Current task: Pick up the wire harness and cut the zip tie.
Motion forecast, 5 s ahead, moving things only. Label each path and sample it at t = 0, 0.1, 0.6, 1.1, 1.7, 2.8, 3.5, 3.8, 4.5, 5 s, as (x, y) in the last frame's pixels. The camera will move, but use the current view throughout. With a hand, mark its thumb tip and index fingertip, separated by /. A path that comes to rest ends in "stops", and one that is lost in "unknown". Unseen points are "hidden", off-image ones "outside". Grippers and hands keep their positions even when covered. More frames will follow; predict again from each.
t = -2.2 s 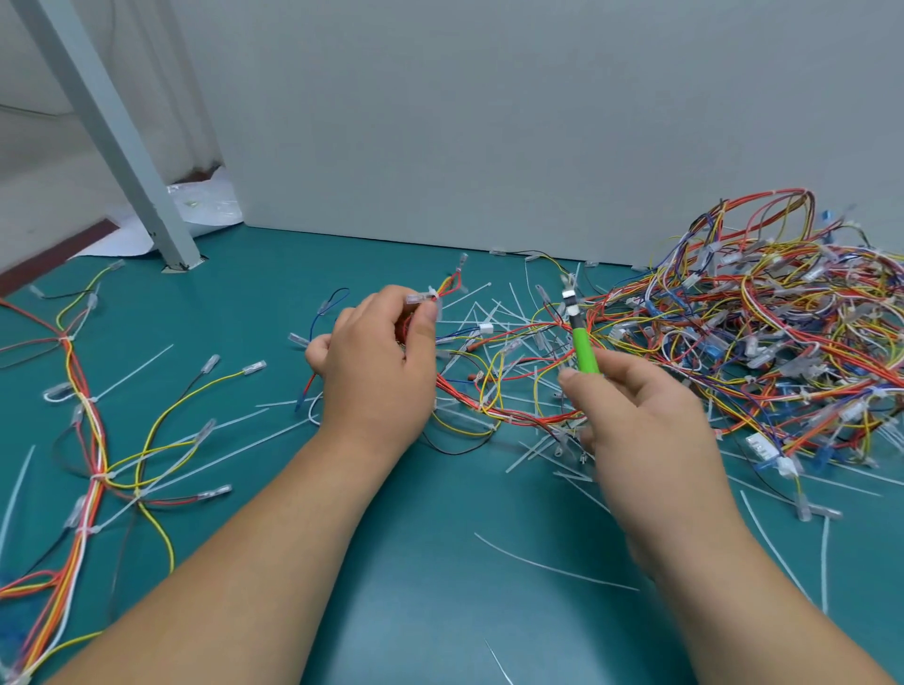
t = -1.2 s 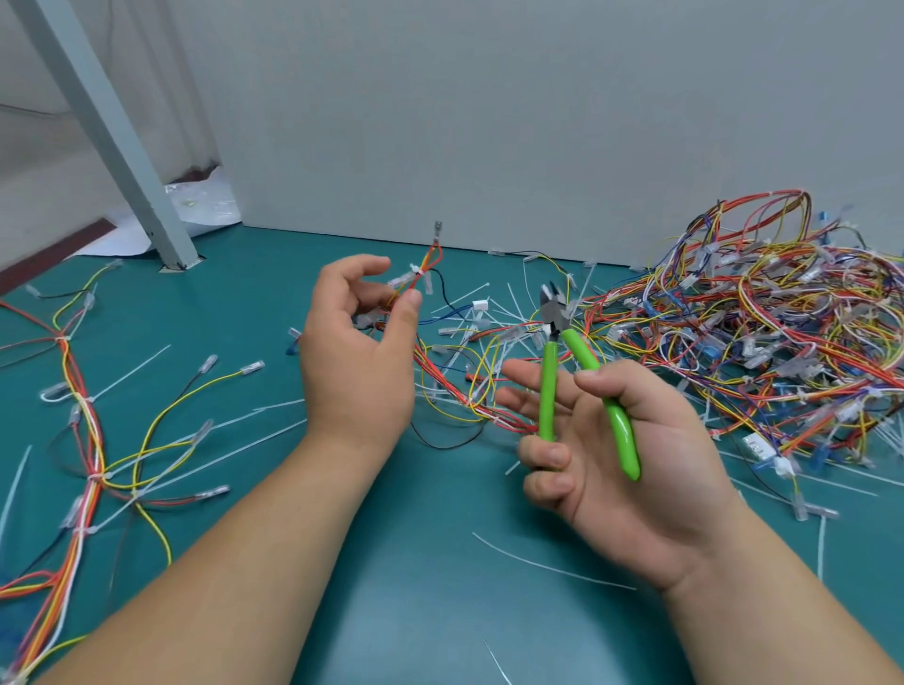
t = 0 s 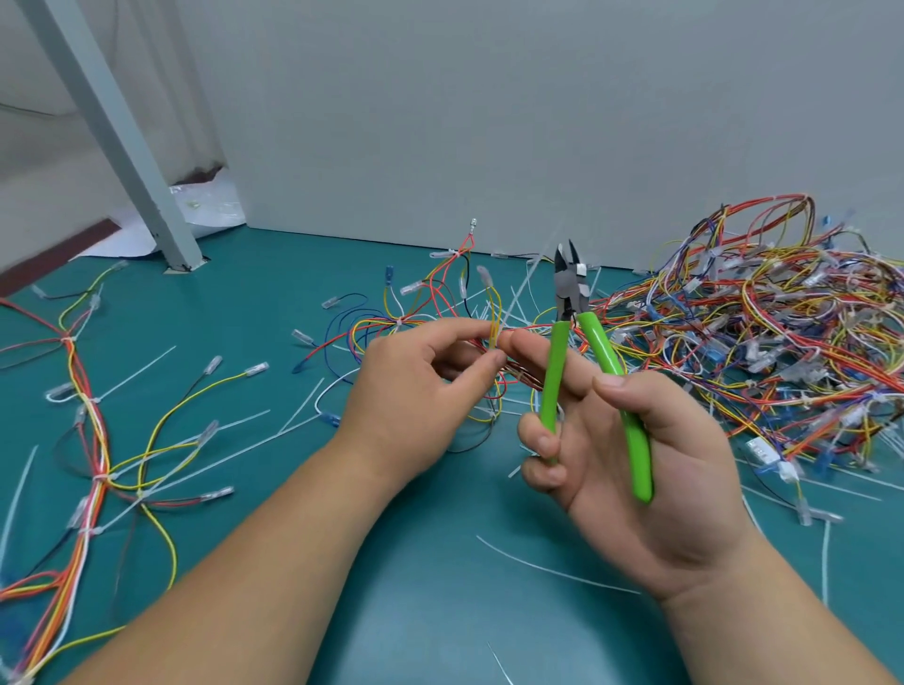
green-handled wire cutters: (576, 328) (580, 327) (557, 352) (532, 365) (531, 366) (525, 384) (527, 383) (527, 382) (528, 382) (607, 337)
left hand: (500, 357)/(502, 330) (497, 353)/(494, 330) (487, 338)/(478, 331) (480, 334)/(474, 327) (477, 331)/(473, 323) (466, 346)/(472, 328) (464, 346)/(468, 330) (465, 345)/(468, 328) (467, 346)/(468, 331) (446, 326)/(442, 317)
right hand: (597, 399)/(504, 342) (573, 392)/(519, 343) (530, 391)/(535, 362) (511, 424)/(516, 372) (508, 427)/(511, 379) (522, 451)/(513, 379) (529, 444)/(530, 376) (530, 442)/(526, 378) (526, 436)/(531, 378) (582, 382)/(568, 362)

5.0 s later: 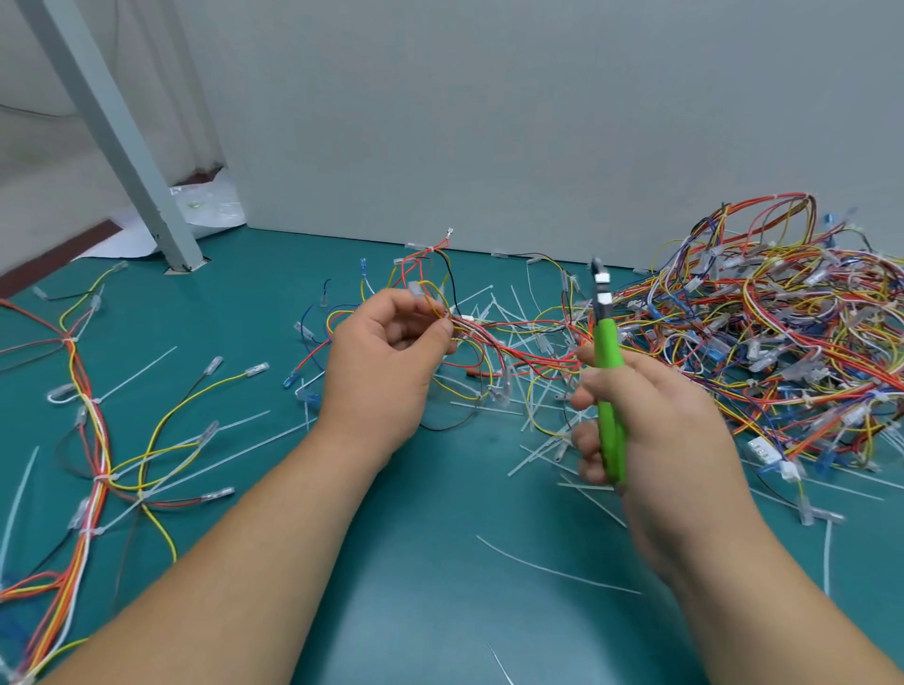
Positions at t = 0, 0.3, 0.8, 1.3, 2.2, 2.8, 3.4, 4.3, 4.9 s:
green-handled wire cutters: (607, 336) (606, 355) (618, 330) (593, 336) (510, 391) stops
multicolored wire harness: (444, 316) (445, 316) (450, 299) (451, 297) (439, 322) (438, 322) (451, 321) (459, 318) (461, 316)
left hand: (446, 326)/(442, 316) (439, 318)/(437, 305) (472, 299)/(465, 322) (453, 293)/(488, 326) (430, 310)/(434, 323) (439, 320)/(442, 322) (457, 333)/(454, 322) (479, 344)/(466, 331) (489, 342)/(472, 328)
right hand: (583, 381)/(568, 361) (580, 373)/(553, 346) (612, 376)/(545, 326) (585, 403)/(530, 335) (501, 463)/(465, 395) (501, 445)/(478, 406) (527, 382)/(468, 403) (509, 396)/(476, 417) (513, 393)/(480, 413)

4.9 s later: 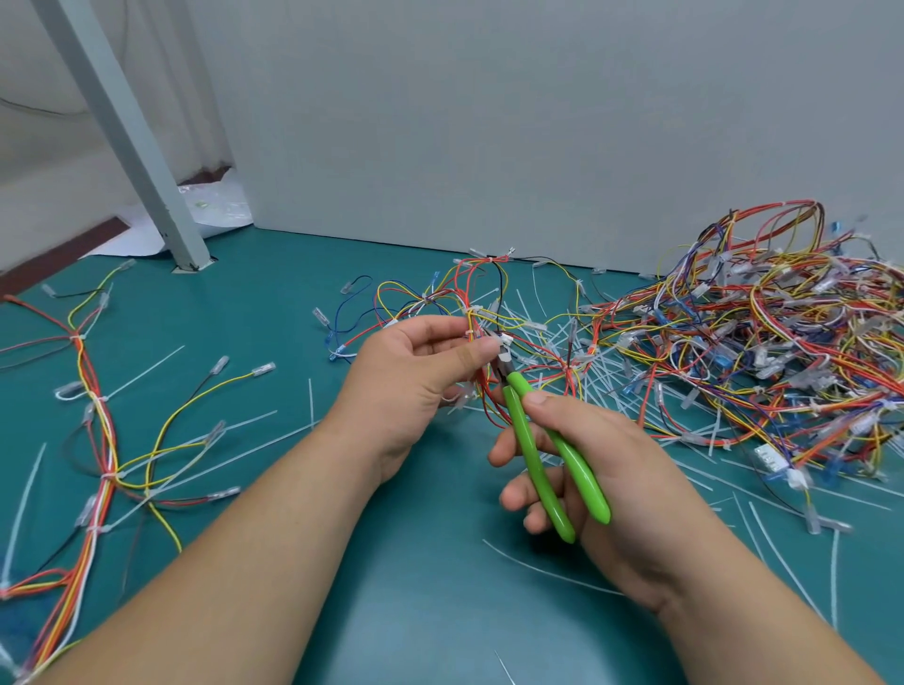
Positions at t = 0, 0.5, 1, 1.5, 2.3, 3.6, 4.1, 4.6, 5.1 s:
left hand: (497, 346)/(479, 331) (464, 352)/(468, 333) (463, 339)/(472, 328) (474, 343)/(498, 336) (470, 344)/(489, 335) (472, 326)/(483, 356) (469, 339)/(481, 356) stops
right hand: (522, 398)/(487, 417) (524, 404)/(482, 416) (519, 405)/(485, 427) (530, 384)/(479, 407) (526, 384)/(477, 407) (501, 411)/(476, 432) (498, 418)/(472, 430) (501, 418)/(473, 433) (492, 416)/(486, 459)

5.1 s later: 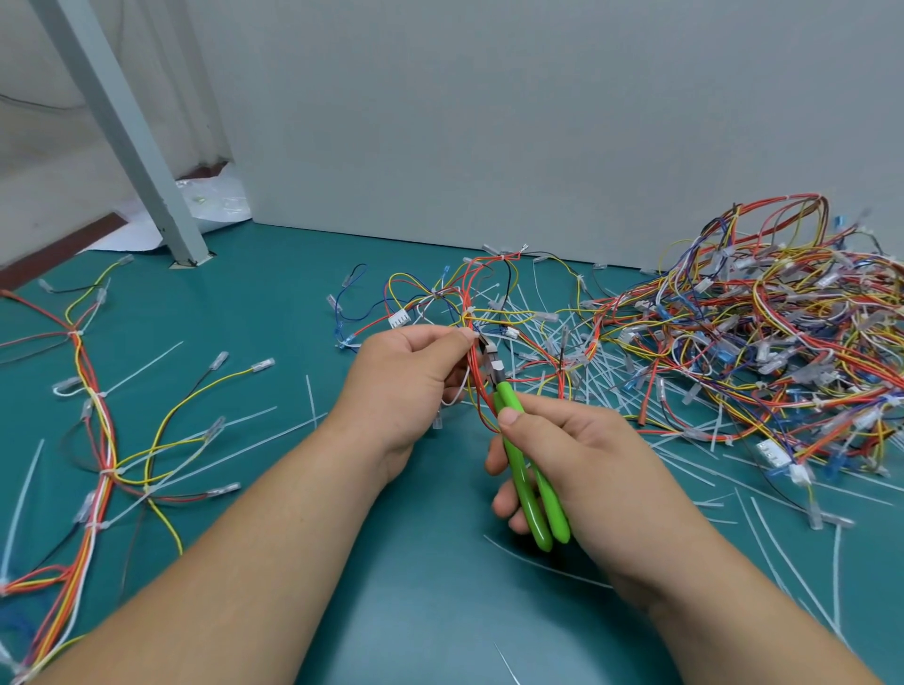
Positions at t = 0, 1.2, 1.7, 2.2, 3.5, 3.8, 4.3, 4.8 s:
green-handled wire cutters: (507, 398) (511, 395) (511, 398) (511, 394) (583, 355) (615, 349) (583, 356) (557, 354)
multicolored wire harness: (466, 318) (469, 317) (468, 318) (470, 317) (432, 312) (434, 310) (430, 323) (432, 316)
left hand: (469, 333)/(483, 349) (472, 327)/(492, 343) (473, 330)/(490, 348) (473, 331)/(488, 349) (392, 293)/(403, 288) (382, 304)/(391, 297) (370, 308)/(353, 284) (515, 378)/(504, 349)
right hand: (494, 411)/(488, 454) (505, 404)/(478, 414) (505, 407)/(492, 446) (504, 403)/(476, 397) (607, 350)/(518, 336) (651, 339)/(542, 331) (613, 350)/(512, 343) (590, 362)/(495, 330)

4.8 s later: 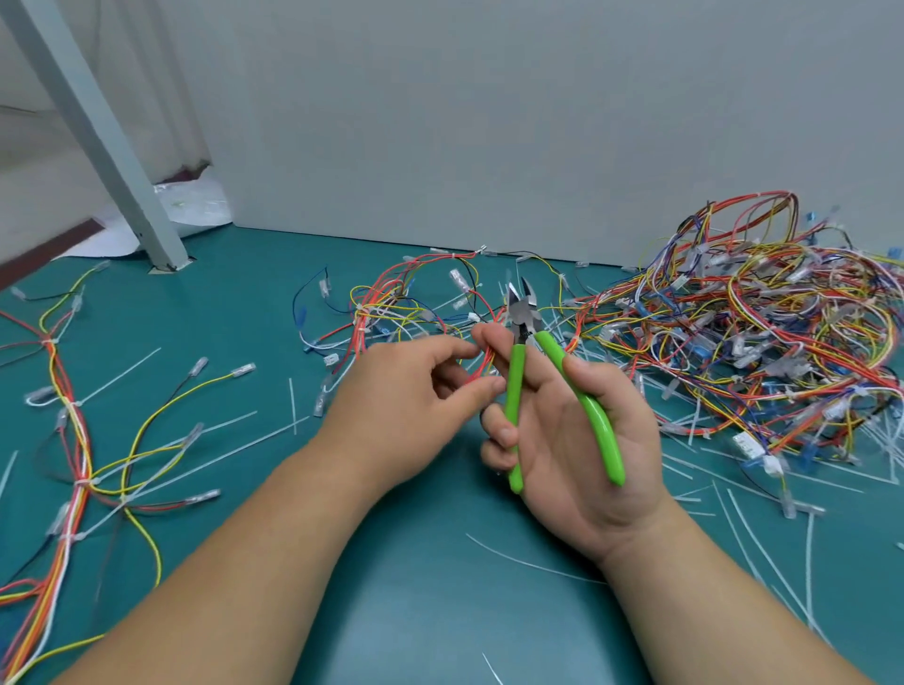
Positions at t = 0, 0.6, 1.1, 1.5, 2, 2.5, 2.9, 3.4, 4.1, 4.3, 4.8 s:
green-handled wire cutters: (533, 353) (523, 370) (498, 381) stops
multicolored wire harness: (410, 318) (399, 309) stops
left hand: (495, 377)/(484, 349) (434, 326)/(441, 339) (438, 327)/(444, 325) (445, 329)/(448, 306) (442, 330)/(453, 327) (441, 329)/(454, 326) (440, 328)/(451, 332) (441, 329)/(449, 336) (437, 329)/(449, 337) (433, 327)/(444, 338) (439, 325)/(451, 330)
right hand: (562, 361)/(473, 330) (494, 408)/(507, 329) (469, 422)/(491, 367) (466, 427)/(485, 371) (471, 418)/(479, 371) (472, 414)/(482, 372) (474, 414)/(483, 371) (476, 421)/(484, 371) (482, 420)/(490, 389) (484, 411)/(490, 382) (472, 421)/(481, 367)

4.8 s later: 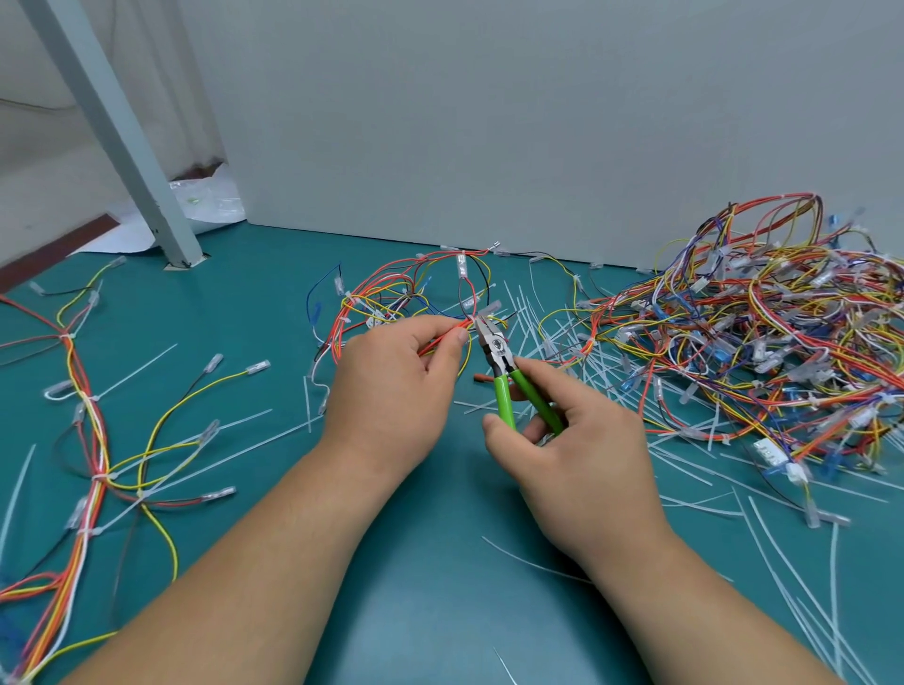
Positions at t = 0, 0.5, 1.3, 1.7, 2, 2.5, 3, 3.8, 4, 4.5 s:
green-handled wire cutters: (511, 381) (510, 380) (573, 363) (583, 352) (563, 360) (541, 379) (646, 338) (625, 344) (658, 338) (624, 346)
multicolored wire harness: (410, 306) (409, 308) (416, 298) (411, 290) (416, 293) (416, 312) (447, 326) (447, 330) (444, 333) (440, 335)
left hand: (457, 326)/(469, 330) (458, 326)/(468, 330) (398, 284)/(417, 299) (375, 269)/(389, 272) (456, 302)/(477, 295) (500, 355)/(511, 330) (376, 273)/(385, 303) (429, 312)/(434, 325) (423, 318)/(434, 329) (403, 301)/(416, 328)
right hand: (489, 423)/(499, 369) (495, 417)/(500, 383) (556, 380)/(538, 359) (581, 366)/(536, 341) (594, 400)/(512, 340) (552, 414)/(497, 351) (664, 346)/(614, 314) (632, 350)/(602, 319) (660, 349)/(642, 312) (630, 373)/(581, 305)

